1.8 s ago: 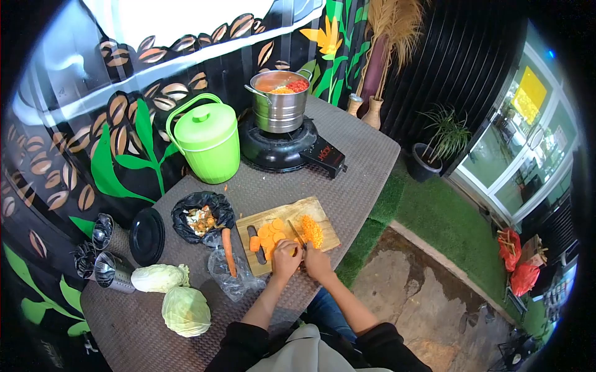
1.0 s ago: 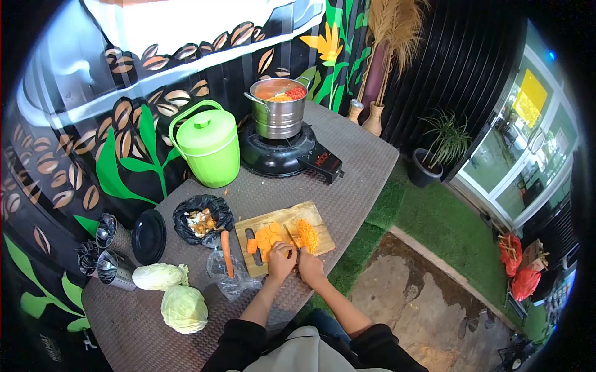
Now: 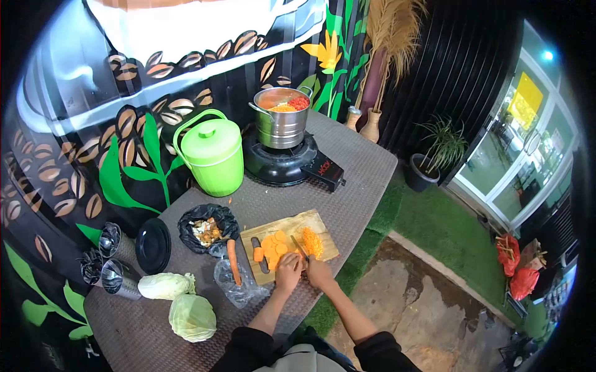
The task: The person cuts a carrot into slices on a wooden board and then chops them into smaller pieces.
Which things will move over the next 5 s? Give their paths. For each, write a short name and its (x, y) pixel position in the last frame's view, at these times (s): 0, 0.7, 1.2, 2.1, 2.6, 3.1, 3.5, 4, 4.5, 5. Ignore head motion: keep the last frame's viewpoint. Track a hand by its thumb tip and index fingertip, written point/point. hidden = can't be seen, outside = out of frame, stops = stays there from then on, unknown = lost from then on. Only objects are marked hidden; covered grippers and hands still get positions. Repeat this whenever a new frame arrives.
black-handled kitchen knife: (300, 248) (299, 253) (297, 248) (296, 250) (296, 250) (297, 252) (295, 250) (305, 253) (310, 257) (315, 262)
left hand: (300, 260)/(299, 257) (299, 261)/(298, 259) (299, 261)/(298, 259) (298, 262)/(296, 259) (299, 264)/(297, 260) (297, 263)/(296, 261) (297, 262)/(295, 260) (295, 262)/(294, 258) (295, 252)/(297, 247) (314, 258)/(304, 243)
right hand: (306, 263)/(312, 262) (306, 268)/(311, 267) (303, 263)/(309, 262) (304, 264)/(311, 263) (303, 265)/(309, 262) (305, 265)/(311, 264) (302, 266)/(309, 265) (308, 267)/(313, 264) (316, 268)/(323, 266) (319, 269)/(325, 265)

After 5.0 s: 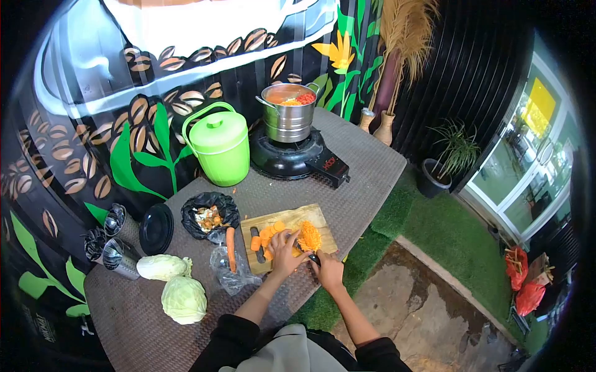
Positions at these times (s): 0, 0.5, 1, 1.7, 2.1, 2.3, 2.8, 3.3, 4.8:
black-handled kitchen knife: (310, 254) (313, 257) (309, 254) (321, 252) (323, 249) (324, 251) (319, 261) (309, 257) (302, 247)
left hand: (309, 249)/(300, 233) (308, 256)/(308, 246) (307, 248)/(304, 245) (300, 248)/(301, 244) (299, 248)/(304, 243) (299, 248)/(304, 245) (301, 250)/(298, 245) (297, 252)/(296, 246) (295, 248)/(297, 245)
right hand: (313, 262)/(320, 258) (316, 265)/(323, 260) (318, 267)/(324, 262) (330, 268)/(339, 265) (330, 264)/(339, 262) (331, 266)/(340, 265) (321, 266)/(329, 269) (313, 269)/(320, 271) (303, 257)/(311, 260)

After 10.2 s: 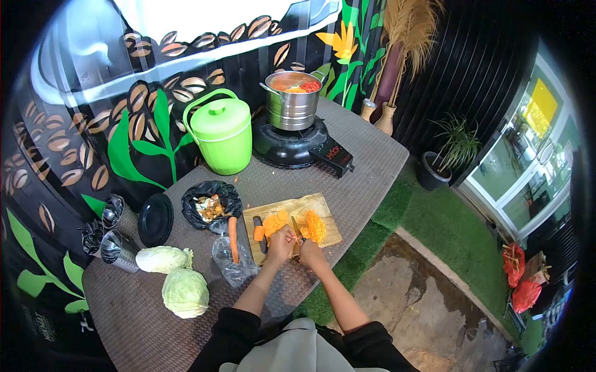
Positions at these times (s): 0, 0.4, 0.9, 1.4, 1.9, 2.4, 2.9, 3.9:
black-handled kitchen knife: (297, 230) (297, 230) (299, 243) (302, 236) (305, 235) (296, 243) (299, 244) (306, 237)
stack of carrot slices: (294, 244) (293, 245) (289, 247) (293, 245) (282, 229) (279, 224) (282, 232) (298, 240)
left hand: (295, 237)/(292, 235) (295, 238)/(293, 235) (293, 243)/(291, 242) (292, 242)/(292, 240) (285, 236)/(286, 225) (284, 227)/(281, 222) (289, 232)/(283, 228) (301, 239)/(298, 233)
right hand: (299, 241)/(305, 251) (300, 243)/(307, 247) (303, 256)/(310, 257) (306, 249)/(313, 252) (309, 249)/(315, 253) (302, 257)/(306, 258) (303, 255)/(309, 257) (307, 250)/(314, 254)

